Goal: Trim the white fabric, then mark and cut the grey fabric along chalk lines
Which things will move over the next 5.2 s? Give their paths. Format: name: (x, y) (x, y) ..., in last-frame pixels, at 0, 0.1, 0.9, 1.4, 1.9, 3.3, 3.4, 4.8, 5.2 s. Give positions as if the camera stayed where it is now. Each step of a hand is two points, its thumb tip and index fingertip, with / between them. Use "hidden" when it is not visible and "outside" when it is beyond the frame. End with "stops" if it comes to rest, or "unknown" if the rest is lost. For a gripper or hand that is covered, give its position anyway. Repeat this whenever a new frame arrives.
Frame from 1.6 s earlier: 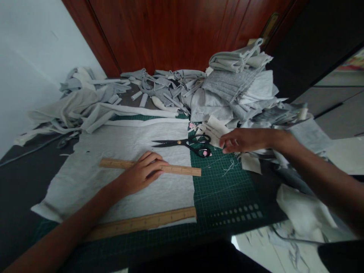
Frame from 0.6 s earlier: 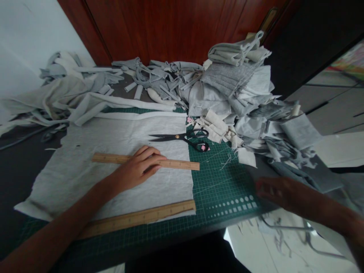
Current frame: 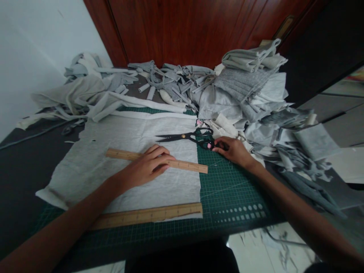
short wooden ruler: (157, 161) (157, 160) (157, 161) (156, 168) (157, 164) (157, 170) stops
pink tailor's chalk: (209, 146) (209, 143) (207, 142) (211, 144) (206, 149) (180, 174) (179, 175) (181, 175) (190, 175)
left hand: (169, 165)/(175, 162) (169, 165)/(175, 162) (169, 165)/(176, 161) (172, 170)/(179, 165) (172, 166)/(178, 162) (172, 175)/(174, 176) (171, 175)/(173, 177) (170, 173)/(175, 176) (171, 174)/(179, 172)
right hand: (213, 149)/(214, 146) (213, 147)/(214, 146) (207, 142)/(212, 145) (211, 143)/(216, 147) (205, 151)/(207, 153) (182, 178)/(178, 177) (181, 179)/(177, 179) (180, 176)/(178, 178) (191, 177)/(189, 180)

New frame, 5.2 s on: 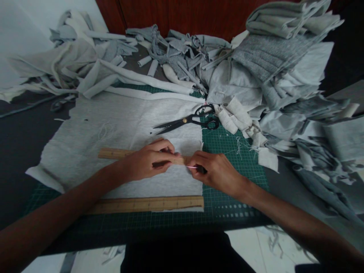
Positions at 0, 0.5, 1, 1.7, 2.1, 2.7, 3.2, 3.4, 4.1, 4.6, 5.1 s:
short wooden ruler: (155, 158) (155, 158) (156, 158) (155, 159) (156, 159) (157, 160) (147, 159) (146, 159) (153, 161) (155, 160) (155, 159)
pink tailor's chalk: (192, 167) (210, 168) (185, 167) (185, 166) (214, 168) (201, 154) (189, 154) (185, 153) (155, 164) (162, 166) (187, 169)
left hand: (170, 163)/(180, 161) (171, 162)/(179, 162) (170, 163)/(176, 165) (171, 163)/(177, 165) (171, 163)/(181, 160) (169, 163)/(180, 157) (145, 161)/(159, 156) (143, 162)/(155, 158) (144, 163)/(152, 163) stops
right hand: (193, 168)/(190, 170) (212, 170)/(210, 173) (185, 169)/(183, 172) (186, 167)/(184, 169) (213, 170)/(212, 173) (197, 156)/(199, 161) (187, 158)/(188, 156) (183, 156)/(184, 156) (156, 167)/(153, 168) (164, 168)/(161, 168) (189, 172)/(185, 173)

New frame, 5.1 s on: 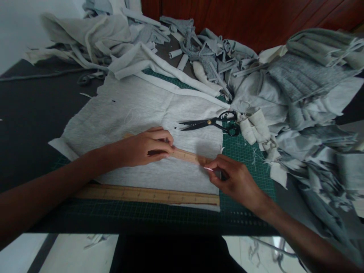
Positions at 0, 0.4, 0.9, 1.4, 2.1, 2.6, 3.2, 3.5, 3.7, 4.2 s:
short wooden ruler: (178, 153) (179, 154) (179, 154) (177, 154) (176, 153) (176, 153) (176, 153) (176, 154) (177, 153) (168, 149)
pink tailor's chalk: (208, 168) (180, 160) (207, 167) (180, 161) (168, 156) (190, 165) (186, 161) (190, 173) (178, 184) (179, 166)
left hand: (168, 154)/(173, 157) (169, 155)/(173, 157) (168, 154)/(173, 157) (153, 148)/(167, 149) (152, 147)/(155, 153) (152, 147)/(154, 153) (152, 147)/(154, 154) (151, 147)/(153, 153) (152, 147)/(154, 153) (134, 139)/(134, 144)
right hand: (210, 171)/(206, 172) (179, 161)/(176, 162) (207, 168)/(204, 170) (182, 165)/(178, 166) (171, 158)/(167, 160) (190, 167)/(187, 168) (187, 163)/(184, 164) (192, 176)/(190, 178) (179, 184)/(177, 189) (180, 168)/(174, 169)

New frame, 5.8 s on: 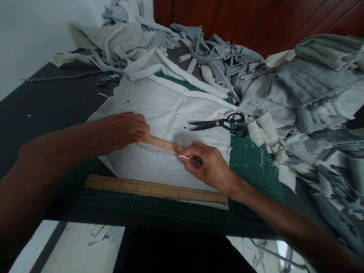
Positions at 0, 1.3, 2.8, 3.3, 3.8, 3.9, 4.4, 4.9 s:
short wooden ruler: hidden (175, 148) hidden (170, 145) (170, 145) (170, 145) (170, 145) (142, 139)
pink tailor's chalk: (184, 157) (195, 173) (129, 140) (175, 151) (134, 140) (146, 143) (189, 152) (161, 146)
right hand: (185, 159)/(182, 161) (195, 173)/(192, 175) (134, 143)/(122, 140) (176, 153)/(171, 155) (139, 143)/(126, 140) (149, 146)/(141, 146) (187, 155)/(185, 154) (158, 149)/(159, 149)

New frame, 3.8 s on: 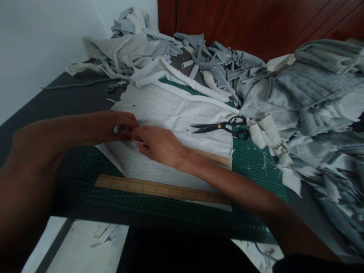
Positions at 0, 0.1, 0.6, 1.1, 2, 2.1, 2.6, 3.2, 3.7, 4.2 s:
short wooden ruler: (173, 147) (173, 147) (173, 147) (146, 141) (153, 143) (153, 142) (152, 142) stops
pink tailor's chalk: (139, 143) (150, 145) (191, 154) (164, 148) (152, 137) (152, 136) (142, 140) (116, 137) (142, 144) (132, 140)
left hand: (135, 136)/(134, 138) (134, 136)/(137, 139) (130, 134)/(134, 134) (110, 128)/(111, 128) (122, 141)/(125, 138) (121, 139)/(124, 135) (111, 138)/(123, 135) (106, 137)/(111, 123) (105, 137)/(116, 128) (107, 137)/(109, 114)
right hand: (144, 145)/(132, 142) (154, 148)/(146, 148) (190, 157)/(187, 156) (162, 151)/(162, 151) (148, 140)/(147, 139) (148, 139)/(147, 138) (141, 142)/(137, 141) (121, 136)/(115, 135) (143, 144)/(136, 142) (134, 141)/(128, 140)

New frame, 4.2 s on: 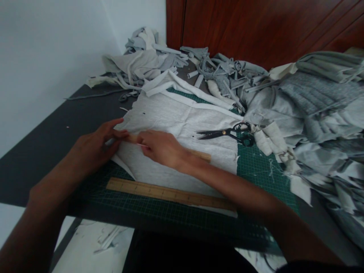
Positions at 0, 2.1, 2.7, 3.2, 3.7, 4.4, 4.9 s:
short wooden ruler: (159, 145) (151, 141) (153, 140) stops
pink tailor's chalk: (142, 145) hidden (131, 139) (111, 139) (112, 138) (113, 138) (148, 143)
left hand: (119, 142)/(122, 121) (113, 150)/(92, 114) (114, 149)/(114, 128) (114, 150)/(117, 131) stops
right hand: (144, 146)/(138, 145) (104, 137)/(96, 137) (134, 140)/(130, 142) (112, 135)/(107, 135) unknown

